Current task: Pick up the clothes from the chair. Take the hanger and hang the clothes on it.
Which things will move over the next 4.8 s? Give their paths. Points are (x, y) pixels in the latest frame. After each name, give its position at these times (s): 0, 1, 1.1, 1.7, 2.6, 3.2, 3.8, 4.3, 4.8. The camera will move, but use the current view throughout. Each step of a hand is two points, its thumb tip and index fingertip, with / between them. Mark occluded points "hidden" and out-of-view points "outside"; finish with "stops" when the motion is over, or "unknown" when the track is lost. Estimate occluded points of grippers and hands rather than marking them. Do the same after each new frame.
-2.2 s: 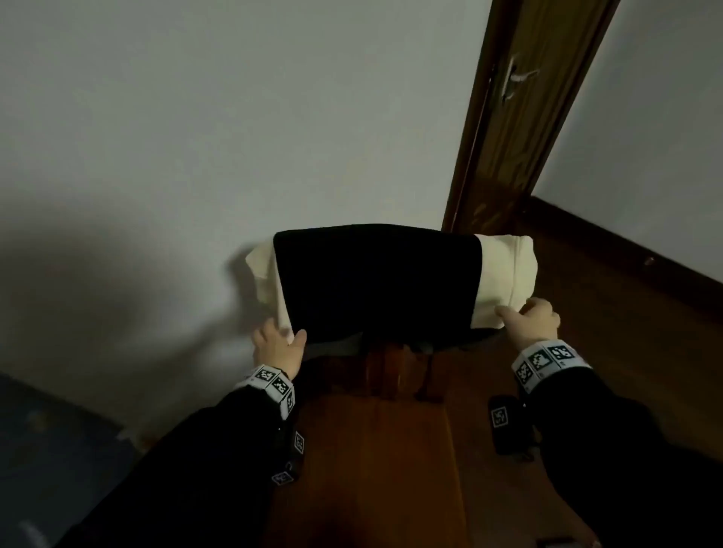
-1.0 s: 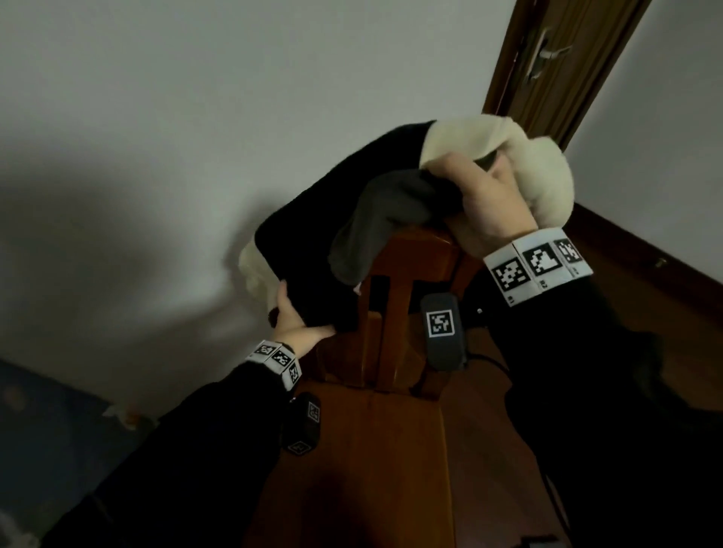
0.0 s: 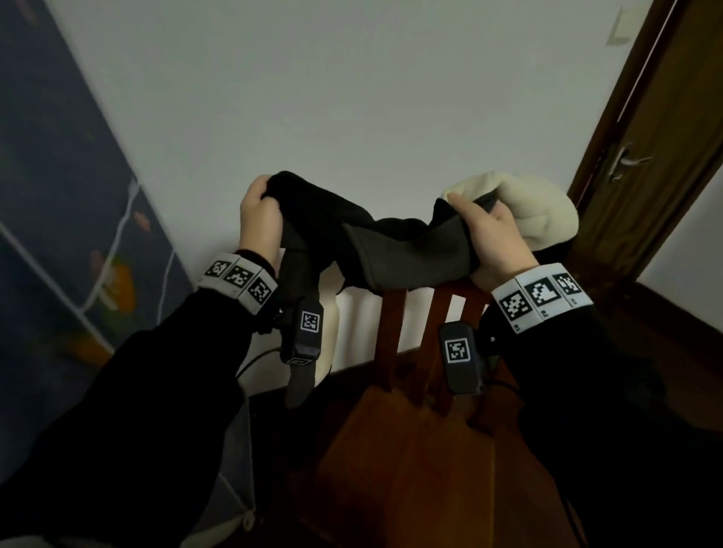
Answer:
black and cream sweatshirt: (390, 246) outside outside outside outside outside outside outside outside
left hand: (278, 202)/(295, 187) outside outside outside outside outside outside outside outside
right hand: (445, 194)/(438, 201) (122, 405)/(153, 387) (116, 410)/(145, 390) outside outside unknown

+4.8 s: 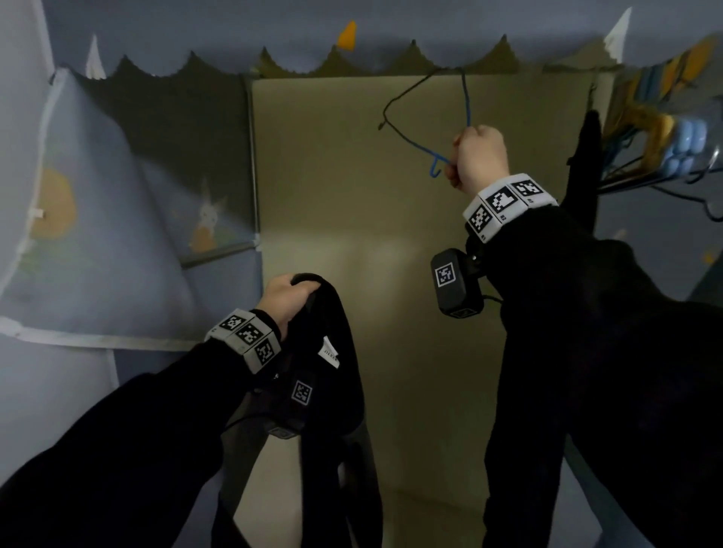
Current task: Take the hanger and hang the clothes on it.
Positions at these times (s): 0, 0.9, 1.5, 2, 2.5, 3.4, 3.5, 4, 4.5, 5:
black and cream sweatshirt: (320, 435) (317, 470) (313, 547) outside outside (320, 527) (323, 518) (326, 495) (360, 500) (378, 509)
blue wire hanger: (435, 113) (388, 257) (320, 341) (382, 340) (426, 331) (403, 333) (399, 347) (379, 362) (407, 396) (429, 403)
left hand: (319, 279)/(321, 281) (325, 315)/(333, 306) (359, 377)/(363, 382) (383, 446)/(387, 425) (331, 414)/(356, 405) (318, 352)/(321, 359) (316, 350)/(320, 355) (307, 315)/(321, 315) (288, 342)/(294, 337) (328, 343)/(326, 339)
right hand: (470, 134)/(455, 139) (430, 312)/(422, 326) (355, 392)/(350, 384) (387, 306)/(391, 350) (467, 322)/(468, 344) (445, 351)/(446, 386) (450, 353)/(451, 389) (419, 368)/(425, 398) (438, 393)/(451, 418) (449, 397)/(460, 416)

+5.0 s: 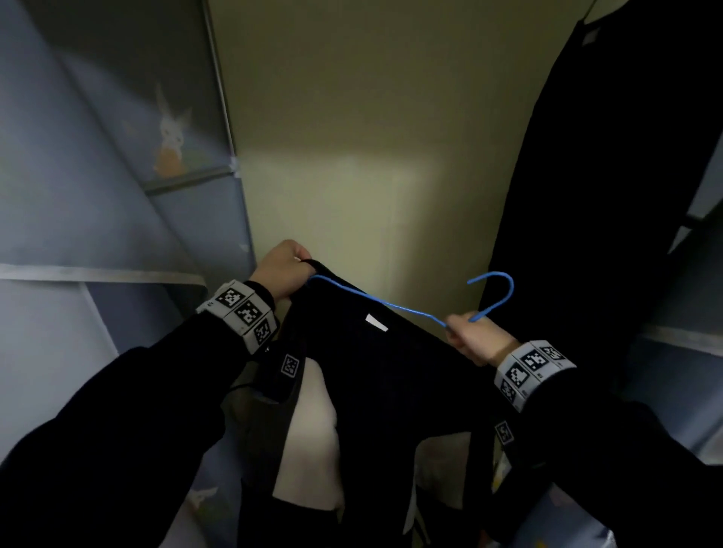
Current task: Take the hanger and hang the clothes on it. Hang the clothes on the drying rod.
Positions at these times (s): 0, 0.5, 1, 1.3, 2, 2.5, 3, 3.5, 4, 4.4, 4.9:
black and cream sweatshirt: (373, 424) (383, 443) (366, 405) (372, 381) (383, 357) (396, 314) (403, 274) (442, 204) (470, 170) (454, 191) (459, 203)
blue wire hanger: (424, 325) (413, 302) (350, 247) (355, 204) (369, 203) (436, 183) (418, 118) outside outside outside outside
left hand: (315, 269)/(311, 264) (362, 302)/(345, 317) (334, 244)/(313, 267) (333, 196)/(318, 218) (355, 195)/(338, 209) (376, 181)/(358, 185) (363, 118)/(350, 132) (413, 36)/outside (446, 10)/outside (437, 60)/(424, 29) (445, 134)/(442, 107)
right hand: (445, 318)/(455, 336) (401, 269)/(425, 299) (411, 231)/(413, 253) (440, 208)/(453, 241) (456, 204)/(460, 230) (449, 166)/(452, 191) (473, 131)/(486, 168) outside/(564, 37) outside outside/(549, 21) (539, 85)/(560, 87)

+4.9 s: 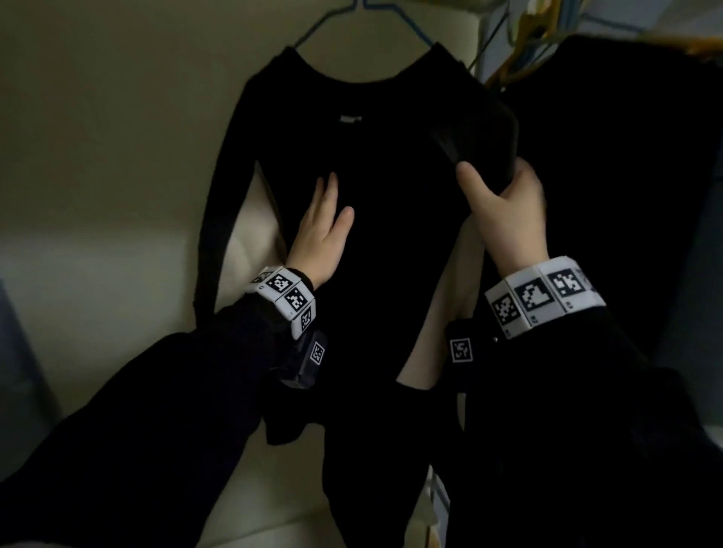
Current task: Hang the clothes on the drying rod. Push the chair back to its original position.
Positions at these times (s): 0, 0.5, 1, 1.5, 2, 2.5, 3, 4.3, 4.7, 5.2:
black and cream sweatshirt: (367, 277) (355, 288) (386, 342) (386, 342) hidden hidden hidden hidden hidden hidden
wooden chair: hidden outside outside outside outside outside outside (697, 526) (635, 512) (584, 494)
left hand: (348, 206)/(334, 172) (387, 362)/(363, 328) outside outside outside outside/(714, 394) (722, 407)/(694, 387) (667, 399)/(639, 391) (611, 406)/(584, 401) (549, 390)/(526, 388)
right hand: (464, 158)/(475, 160) (451, 402)/(452, 380) outside outside outside outside outside outside (672, 372)/(661, 376) (608, 367)/(600, 361)

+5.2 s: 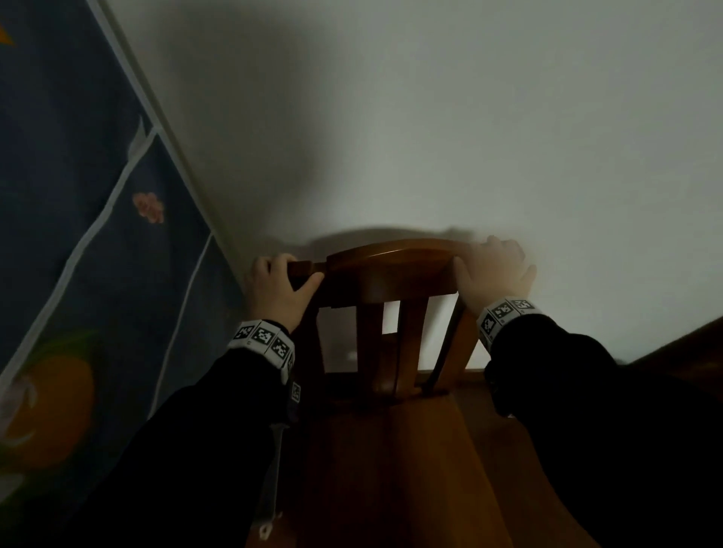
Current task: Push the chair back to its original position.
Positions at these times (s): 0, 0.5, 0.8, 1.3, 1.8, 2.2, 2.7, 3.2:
wooden chair: (384, 390) (378, 381) (374, 380) (375, 375) (367, 372) (364, 372) (368, 368) (372, 362)
left hand: (319, 275)/(295, 265) (315, 261)/(293, 250) (309, 261)/(258, 267) (310, 240)/(274, 237) (300, 238)/(263, 236) (296, 236)/(256, 232) (294, 232)/(265, 235) (308, 235)/(282, 230)
right hand: (460, 257)/(469, 245) (474, 240)/(498, 244) (477, 237)/(486, 254) (474, 232)/(488, 254) (462, 223)/(477, 249) (457, 220)/(470, 243) (464, 217)/(475, 237) (469, 225)/(478, 236)

